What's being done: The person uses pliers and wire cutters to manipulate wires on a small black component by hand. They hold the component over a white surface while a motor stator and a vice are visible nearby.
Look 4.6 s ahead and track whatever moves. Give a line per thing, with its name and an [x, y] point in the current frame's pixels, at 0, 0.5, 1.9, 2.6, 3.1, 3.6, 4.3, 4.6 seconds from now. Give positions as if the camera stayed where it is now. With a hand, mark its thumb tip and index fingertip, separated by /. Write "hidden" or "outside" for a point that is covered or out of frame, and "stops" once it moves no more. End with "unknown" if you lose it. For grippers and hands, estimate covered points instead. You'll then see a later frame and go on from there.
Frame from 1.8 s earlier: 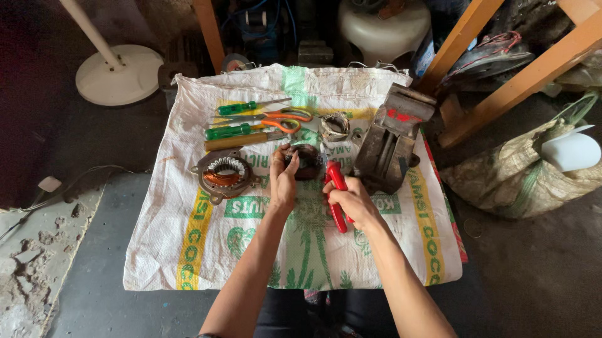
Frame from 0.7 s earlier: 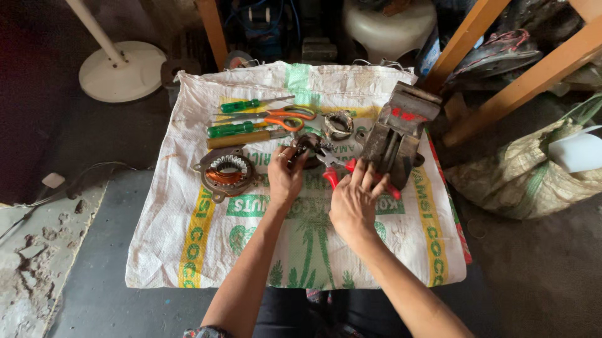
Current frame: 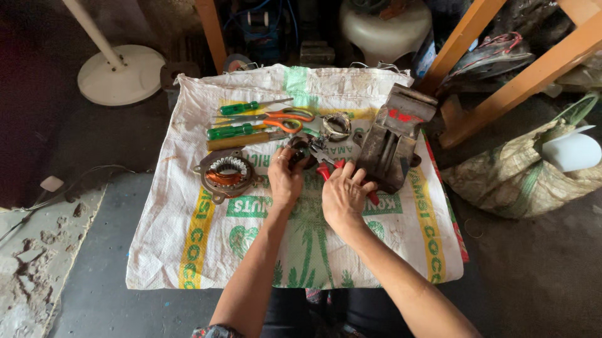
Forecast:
red-handled cutting pliers: [337, 170] [333, 178] [334, 194] [338, 184] [338, 188] [340, 192] [336, 190] [336, 189]
left hand: [303, 160]/[296, 154] [304, 159]/[296, 151] [314, 174]/[290, 131] [316, 178]/[280, 125] [316, 174]/[302, 147] [314, 169]/[307, 148] [311, 163]/[300, 146] [309, 156]/[293, 143]
right hand: [336, 184]/[345, 174] [329, 191]/[329, 181] [336, 202]/[327, 202] [333, 191]/[329, 194] [337, 202]/[331, 198] [341, 206]/[336, 203] [336, 204]/[333, 200] [335, 203]/[332, 202]

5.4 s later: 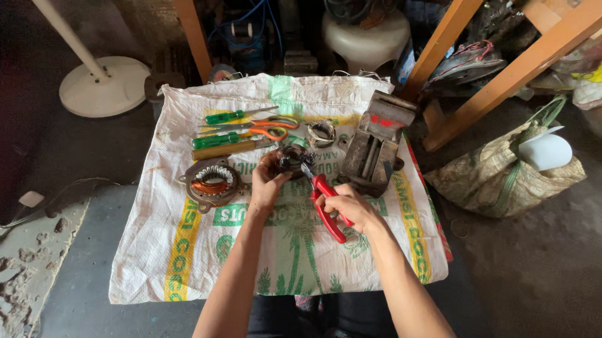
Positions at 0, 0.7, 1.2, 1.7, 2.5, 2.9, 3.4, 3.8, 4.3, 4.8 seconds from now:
right hand: [328, 206]/[321, 206] [327, 202]/[314, 204] [317, 205]/[314, 205] [315, 205]/[322, 192] [305, 203]/[311, 205] [304, 200]/[316, 202] [300, 203]/[314, 208] [311, 203]/[311, 204] [324, 205]/[315, 195] [321, 220]/[331, 204]

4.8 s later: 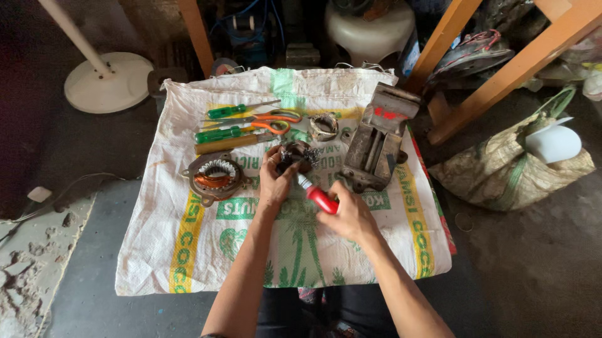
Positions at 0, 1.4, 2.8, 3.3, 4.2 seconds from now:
left hand: [297, 164]/[283, 147] [292, 165]/[284, 155] stops
right hand: [322, 217]/[332, 200] [308, 162]/[306, 153] [324, 198]/[325, 210] [311, 201]/[308, 202] [308, 196]/[311, 202]

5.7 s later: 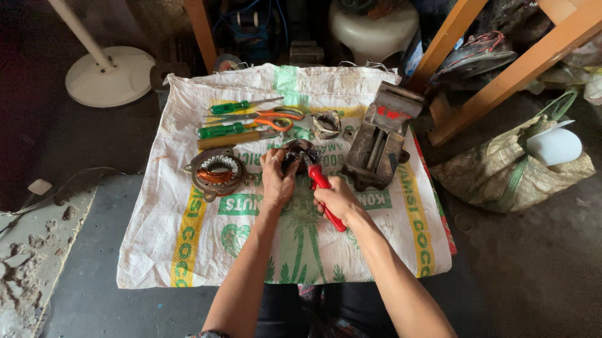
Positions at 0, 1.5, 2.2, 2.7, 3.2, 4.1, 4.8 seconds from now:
red-handled cutting pliers: [322, 187] [328, 202] stops
right hand: [316, 195]/[317, 193] [311, 162]/[310, 150] [306, 163]/[322, 151] [314, 164]/[310, 149] [308, 168]/[319, 144] [307, 165]/[306, 158] [310, 157]/[311, 154]

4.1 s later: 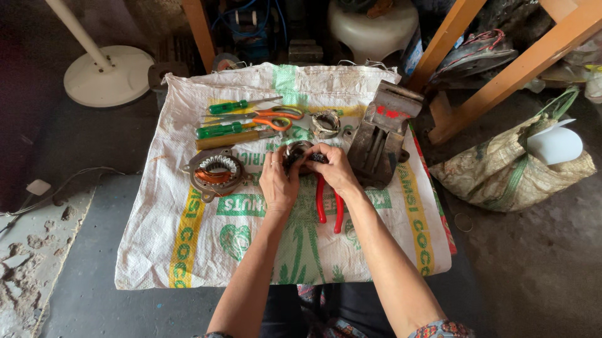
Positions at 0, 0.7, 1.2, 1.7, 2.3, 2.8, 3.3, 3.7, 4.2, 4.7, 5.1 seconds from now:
left hand: [296, 158]/[285, 146] [288, 157]/[282, 145] [301, 167]/[287, 151] [299, 166]/[285, 160] [301, 161]/[287, 143] [295, 157]/[288, 152] [292, 157]/[288, 155] [294, 156]/[277, 148] [273, 156]/[264, 140] [294, 172]/[273, 148] [294, 166]/[289, 153]
right hand: [306, 164]/[304, 157] [308, 156]/[310, 153] [320, 176]/[310, 148] [313, 161]/[313, 149] [309, 167]/[326, 138] [312, 159]/[319, 152] [312, 154]/[317, 153] [311, 155]/[317, 153] [310, 157]/[309, 154] [319, 153]/[316, 138] [310, 153]/[317, 151]

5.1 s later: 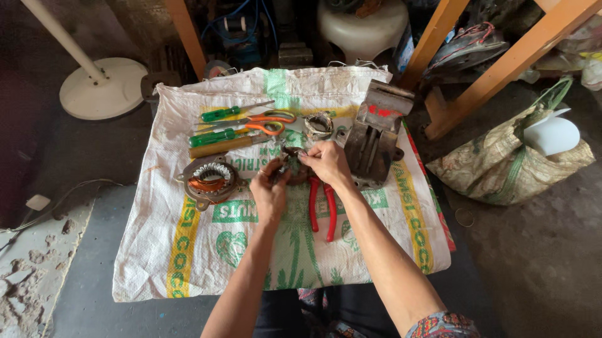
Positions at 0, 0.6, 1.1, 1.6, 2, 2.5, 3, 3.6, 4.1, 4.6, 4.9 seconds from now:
red-handled cutting pliers: [322, 204] [313, 196] [318, 188] [319, 195] [313, 197] stops
small black wire-wound motor component: [293, 165] [288, 158] [284, 156] stops
left hand: [287, 172]/[281, 159] [305, 182]/[258, 146] [293, 170]/[259, 127] [282, 171]/[270, 159] stops
right hand: [302, 158]/[310, 156] [304, 213]/[324, 184] [318, 202]/[327, 195] [327, 211]/[324, 206] [323, 210]/[315, 201] [320, 211]/[319, 205] [319, 209]/[318, 205] [319, 206]/[316, 202] [317, 208]/[314, 204] [317, 213]/[312, 209] [317, 206]/[317, 200]

